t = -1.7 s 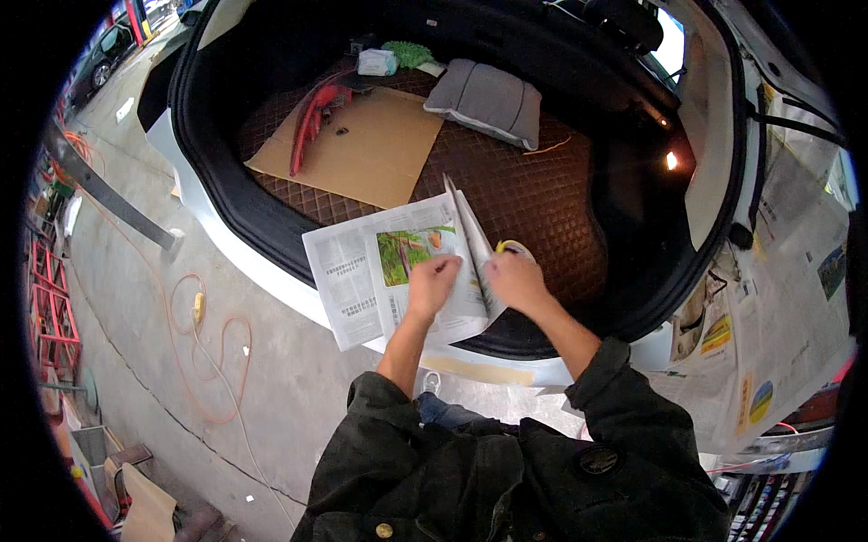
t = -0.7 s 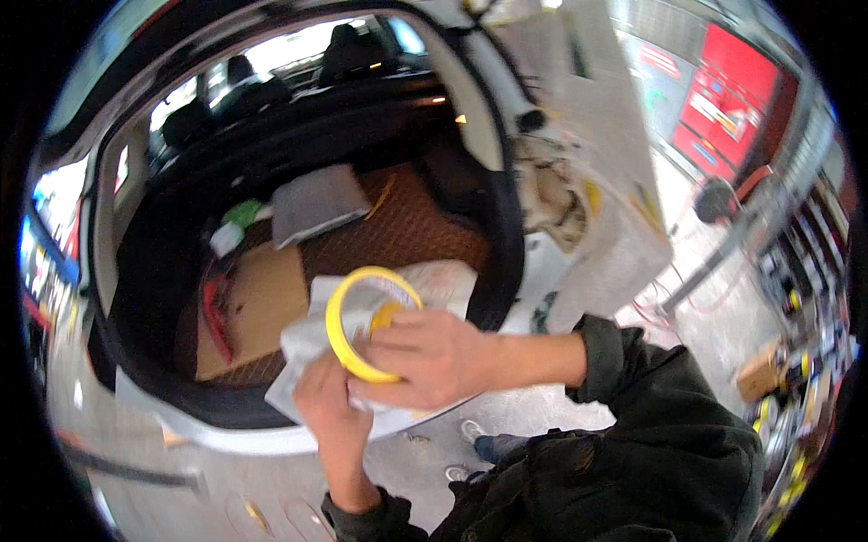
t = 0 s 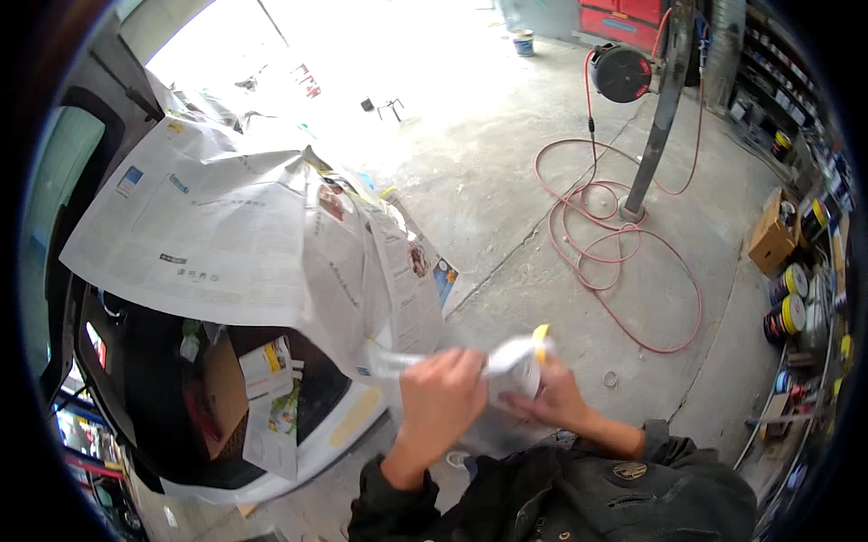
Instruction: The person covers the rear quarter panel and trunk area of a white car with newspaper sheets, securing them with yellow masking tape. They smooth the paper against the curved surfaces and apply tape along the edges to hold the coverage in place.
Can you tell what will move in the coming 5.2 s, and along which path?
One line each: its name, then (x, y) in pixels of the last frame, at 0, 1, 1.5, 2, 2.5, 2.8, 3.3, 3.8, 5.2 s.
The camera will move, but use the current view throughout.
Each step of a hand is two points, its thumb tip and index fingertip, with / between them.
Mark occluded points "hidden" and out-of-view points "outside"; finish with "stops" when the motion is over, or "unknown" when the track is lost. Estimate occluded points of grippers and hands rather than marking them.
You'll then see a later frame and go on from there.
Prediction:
newspaper sheet: (488, 393) (482, 190) (414, 161) (460, 186) (429, 229) (429, 281) (419, 177) (399, 144) (324, 106)
yellow masking tape roll: (541, 343) (570, 177) (462, 136) hidden hidden hidden (405, 112) (405, 106) (324, 77)
left hand: (474, 374)/(471, 365) (402, 197)/(399, 212) (380, 169)/(371, 181) (447, 183)/(438, 191) (471, 270)/(463, 290) (481, 360)/(479, 384) (334, 371)/(328, 414) (293, 225)/(291, 249) (276, 151)/(278, 156)
right hand: (508, 396)/(515, 360) (553, 186)/(554, 193) (456, 142)/(454, 151) (440, 148)/(435, 159) (446, 167)/(438, 189) (467, 251)/(473, 257) (407, 122)/(405, 125) (405, 109)/(407, 114) (317, 84)/(319, 87)

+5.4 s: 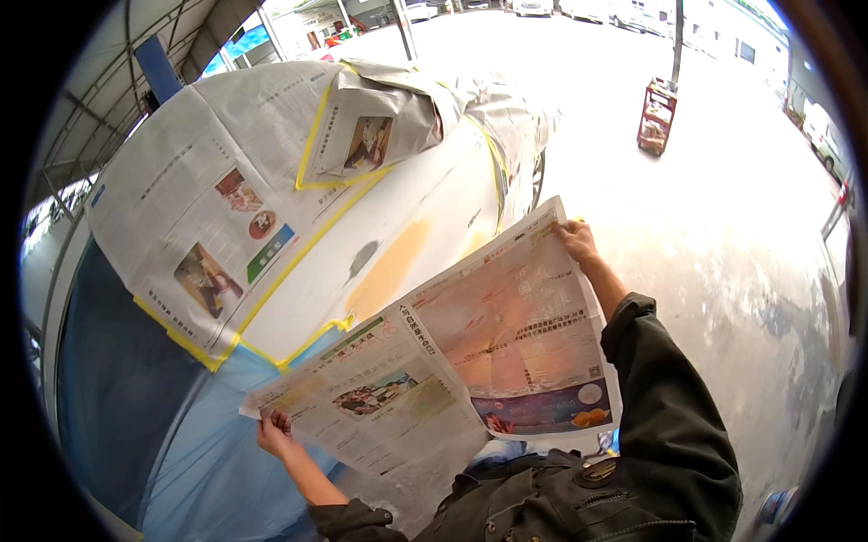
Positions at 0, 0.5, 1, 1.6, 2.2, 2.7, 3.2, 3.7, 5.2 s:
newspaper sheet: (448, 359) (431, 343) (432, 317) (429, 308) (407, 333) (401, 327) (412, 303) (423, 299) (402, 262)
yellow masking tape roll: (579, 224) (517, 195) (526, 164) (377, 324) (398, 291) (397, 279) (446, 228) (447, 232) hidden
left hand: (257, 411)/(263, 408) (275, 438)/(276, 437) (355, 354)/(297, 388) (365, 334)/(343, 342) (290, 395)/(290, 397) (300, 394)/(281, 401) (314, 389)/(283, 390) (407, 319)/(385, 293) (453, 207)/(448, 174)
right hand: (550, 224)/(551, 229) (493, 206)/(500, 211) (497, 177)/(503, 170) (381, 305)/(358, 308) (395, 257)/(392, 265) (397, 244)/(391, 251) (443, 202)/(448, 201) (445, 214)/(448, 214) (446, 159)/(453, 156)

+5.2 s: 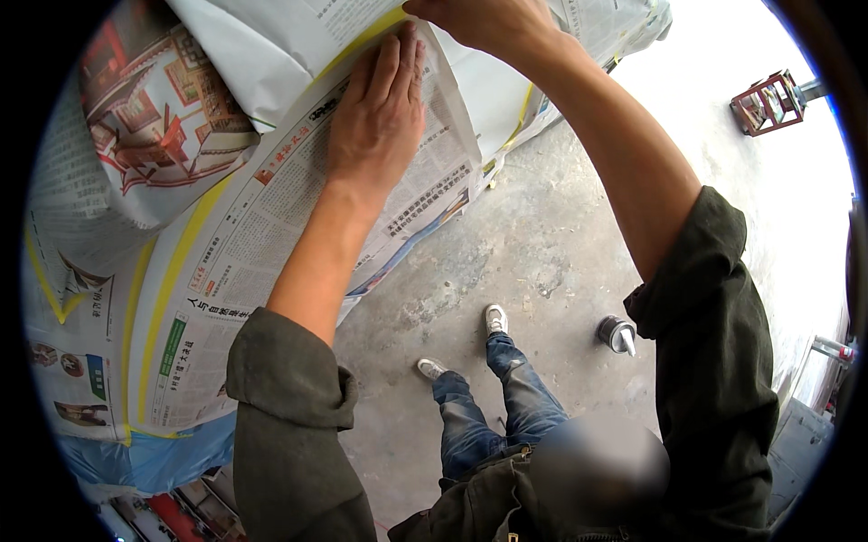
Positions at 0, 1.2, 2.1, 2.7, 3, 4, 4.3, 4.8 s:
newspaper sheet: (292, 230) (414, 235) (374, 468) (363, 530) (341, 532) (276, 503) (255, 487) (239, 460)
yellow masking tape roll: hidden (619, 267) (352, 449) (301, 471) (310, 487) (276, 499) (245, 499) (210, 489)
left hand: (418, 103)/(418, 42) (192, 296)/(179, 284) (418, 518)/(407, 520) outside (325, 538)/(320, 541) (262, 495)/(254, 498) (238, 477)/(233, 481) (212, 456)/(214, 462)
right hand: (420, 12)/(439, 7) (556, 319)/(577, 311) (367, 293)/(352, 296) (338, 489)/(316, 480) (353, 509)/(331, 503) (290, 489)/(285, 489) (253, 478)/(250, 476) (214, 459)/(212, 455)

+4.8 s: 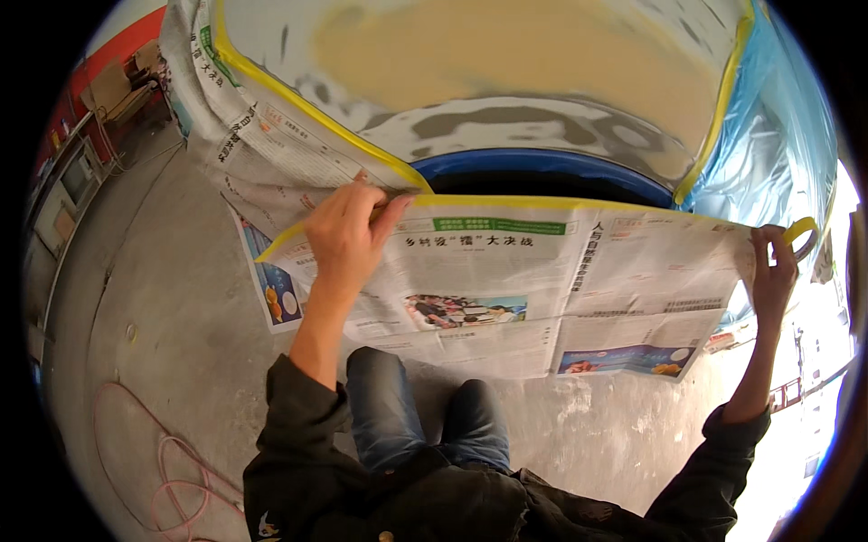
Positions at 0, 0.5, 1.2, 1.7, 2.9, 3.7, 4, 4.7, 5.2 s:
newspaper sheet: (542, 285) (543, 262) (542, 263) (535, 248) (553, 246) (532, 231) (498, 272) (491, 253) (487, 208)
yellow masking tape roll: (800, 238) (809, 247) (797, 235) (764, 249) (713, 210) (712, 307) (634, 378) (483, 369) (420, 328)
left hand: (408, 200)/(378, 209) (388, 160)/(371, 166) (412, 240)/(396, 190) (511, 241)/(533, 180) (566, 226)/(609, 174) (639, 271)/(679, 243) (616, 305)/(638, 293) (339, 200)/(313, 156) (436, 296)/(481, 288)
right hand: (760, 234)/(761, 231) (770, 238)/(770, 232) (754, 233)/(754, 233) (721, 252)/(723, 257) (661, 228)/(665, 231) (689, 281)/(689, 284) (614, 360)/(609, 360) (491, 342)/(492, 340) (437, 300)/(429, 301)

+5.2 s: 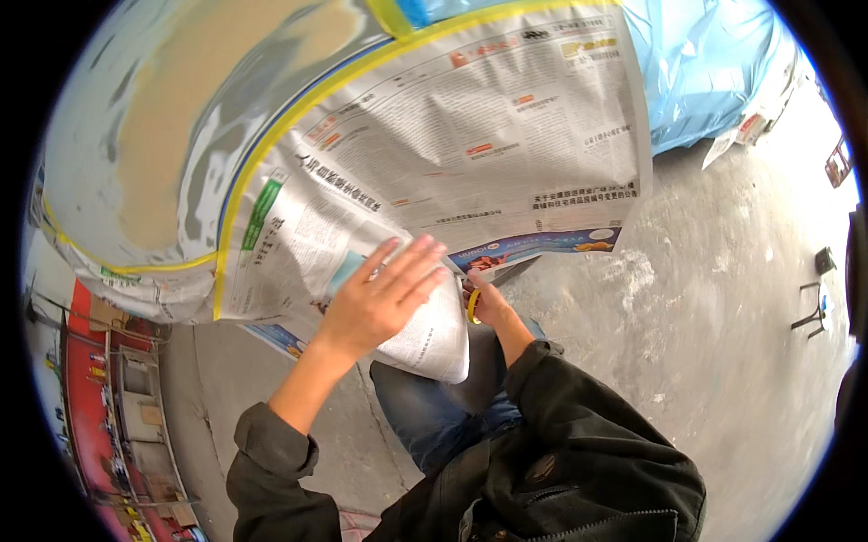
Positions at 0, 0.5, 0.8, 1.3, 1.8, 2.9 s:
newspaper sheet: (420, 183) (399, 196) (403, 210) (362, 191) (344, 187) (337, 192)
yellow masking tape roll: (475, 306) (507, 330) (524, 293) (512, 295) (467, 297) (459, 304)
left hand: (419, 301)/(440, 269) (465, 305)/(463, 302) (461, 267)/(458, 269) (455, 273)/(454, 264) (461, 287)/(462, 284) (456, 270)/(461, 264)
right hand: (469, 273)/(464, 279) (512, 321)/(501, 321) (483, 310)/(498, 276) (472, 281)/(487, 277) (472, 301)/(477, 272) (460, 275)/(451, 284)

